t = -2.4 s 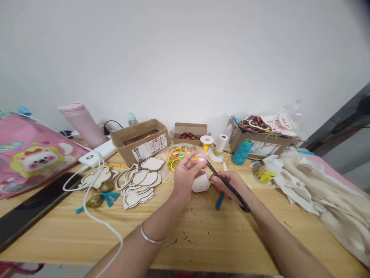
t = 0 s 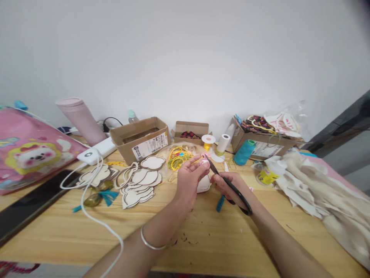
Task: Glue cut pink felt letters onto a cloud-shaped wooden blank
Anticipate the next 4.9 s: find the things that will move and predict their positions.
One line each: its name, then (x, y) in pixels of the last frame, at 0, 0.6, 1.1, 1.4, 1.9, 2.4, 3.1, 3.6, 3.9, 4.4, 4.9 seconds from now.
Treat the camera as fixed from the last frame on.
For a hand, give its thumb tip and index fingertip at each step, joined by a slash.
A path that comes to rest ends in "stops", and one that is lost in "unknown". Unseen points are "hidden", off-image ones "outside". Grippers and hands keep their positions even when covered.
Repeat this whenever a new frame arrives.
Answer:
black scissors: (225, 182) (227, 182) (229, 182) (230, 182) (230, 183) (230, 181) (229, 182) (235, 181) (235, 184) stops
small pink and white felt letter piece: (204, 158) (206, 158) (207, 158) (207, 159) (208, 159) (208, 158) (207, 157) (203, 156) (208, 165) stops
left hand: (207, 163)/(201, 155) (209, 163)/(202, 157) (209, 164)/(202, 158) (210, 165)/(205, 159) (210, 166)/(204, 159) (210, 165)/(204, 159) (210, 164)/(204, 159) (206, 160)/(204, 160) (210, 166)/(209, 166) (212, 169)/(211, 170) (213, 170)/(211, 171)
right hand: (214, 176)/(213, 187) (215, 176)/(217, 188) (216, 177)/(222, 189) (215, 179)/(225, 190) (215, 181)/(228, 191) (214, 179)/(227, 190) (215, 180)/(220, 189) (226, 185)/(223, 187) (225, 185)/(221, 190) (223, 188)/(220, 191) (222, 190)/(220, 191)

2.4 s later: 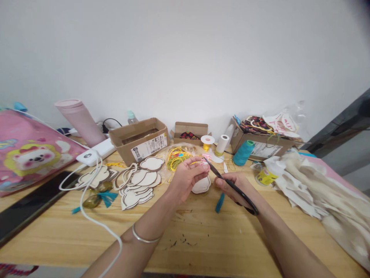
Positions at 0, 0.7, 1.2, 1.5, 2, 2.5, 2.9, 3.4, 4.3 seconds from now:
small pink and white felt letter piece: (206, 159) (206, 158) (202, 157) (207, 166) stops
left hand: (209, 166)/(203, 160) (208, 165)/(203, 160) (205, 161)/(203, 161) (209, 167)/(208, 167) (211, 170)/(210, 171) stops
right hand: (213, 180)/(226, 191) (213, 181)/(219, 190) (225, 186)/(222, 187) (224, 186)/(220, 191) (222, 189)/(219, 192) (221, 191)/(219, 192) (225, 193)/(218, 190) (222, 190)/(218, 192) (220, 192)/(219, 194)

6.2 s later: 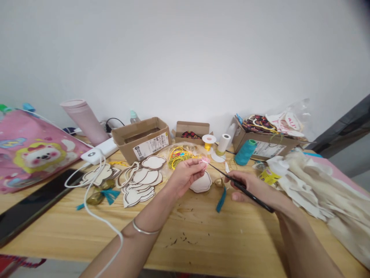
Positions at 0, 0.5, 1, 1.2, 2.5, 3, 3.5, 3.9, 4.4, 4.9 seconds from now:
black scissors: (238, 185) (236, 171) (234, 173) (246, 168) (236, 171) (236, 168) (237, 162) (200, 166) (210, 169) (207, 172)
small pink and white felt letter piece: (205, 161) (217, 167) (214, 168) (210, 169) (217, 174) (220, 178) (204, 166) (194, 168) (188, 166) (193, 174)
left hand: (206, 164)/(205, 162) (219, 173)/(219, 171) (215, 168)/(215, 172) (212, 164)/(212, 171) (216, 172)/(216, 168) (217, 175)/(211, 164) (204, 165)/(202, 158) (194, 170)/(192, 158) (185, 160)/(183, 153) (193, 170)/(192, 165)
right hand: (227, 193)/(227, 184) (217, 173)/(222, 164) (216, 176)/(221, 166) (229, 168)/(233, 163) (219, 175)/(223, 165) (221, 171)/(224, 164) (220, 159)/(223, 155) (189, 169)/(191, 160) (195, 167)/(197, 160) (192, 169)/(194, 158)

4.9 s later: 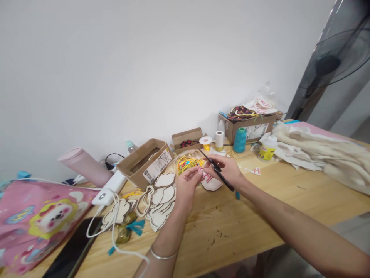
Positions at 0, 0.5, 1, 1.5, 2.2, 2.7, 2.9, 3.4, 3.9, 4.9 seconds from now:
black scissors: (216, 168) (217, 164) (215, 167) (215, 168) (211, 171) (211, 173) stops
small pink and white felt letter piece: (205, 175) (210, 177) (209, 181) (207, 178) (189, 167) (192, 168) (192, 168) (190, 168) (192, 170) (197, 173)
left hand: (204, 171)/(202, 168) (207, 174)/(204, 169) (207, 176)/(207, 173) (207, 175)/(206, 173) (193, 167)/(189, 166) (197, 168)/(190, 165) (196, 168)/(189, 165) (195, 169)/(187, 166) (197, 169)/(194, 165) (198, 169)/(197, 171)
right hand: (204, 170)/(200, 161) (207, 171)/(204, 166) (206, 173)/(203, 167) (204, 174)/(202, 166) (204, 177)/(210, 173) (205, 180)/(207, 171) (205, 180)/(207, 170) (201, 179)/(206, 171) (202, 177)/(206, 170) (203, 178)/(207, 173)

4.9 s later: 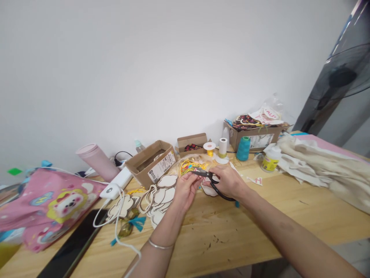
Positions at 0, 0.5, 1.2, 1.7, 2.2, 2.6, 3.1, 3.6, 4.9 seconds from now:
black scissors: (212, 179) (210, 178) (210, 177) (211, 178) (248, 154) (247, 156) (239, 170) (239, 174) (231, 186)
small pink and white felt letter piece: (198, 176) (197, 177) (198, 177) (198, 177) (219, 158) (236, 166) (229, 178) (211, 170) (209, 169)
left hand: (200, 173)/(199, 174) (198, 172)/(196, 170) (196, 170)/(196, 172) (197, 171)/(198, 175) (220, 156)/(218, 153) (234, 162)/(232, 161) (229, 175)/(228, 175) (209, 167)/(210, 169) (210, 168)/(212, 167)
right hand: (204, 182)/(209, 178) (202, 182)/(210, 180) (203, 180)/(207, 172) (202, 181)/(208, 175) (238, 145)/(235, 150) (238, 159)/(231, 155) (229, 175)/(224, 166) (235, 169)/(225, 179) (227, 177)/(221, 190)

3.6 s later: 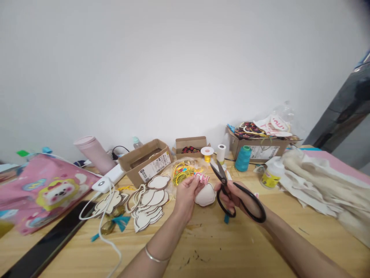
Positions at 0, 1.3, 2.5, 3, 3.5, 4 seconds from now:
black scissors: (231, 189) (221, 200) (218, 201) (221, 199) (227, 199) (230, 199)
left hand: (201, 176)/(202, 177) (201, 177)/(204, 176) (202, 176)/(207, 176) (203, 176)/(208, 175) (202, 177)/(208, 177) (203, 177)/(210, 179)
right hand: (227, 182)/(216, 191) (217, 190)/(210, 203) (217, 188)/(208, 203) (216, 191)/(209, 201) (213, 195)/(228, 207) (216, 198)/(234, 205)

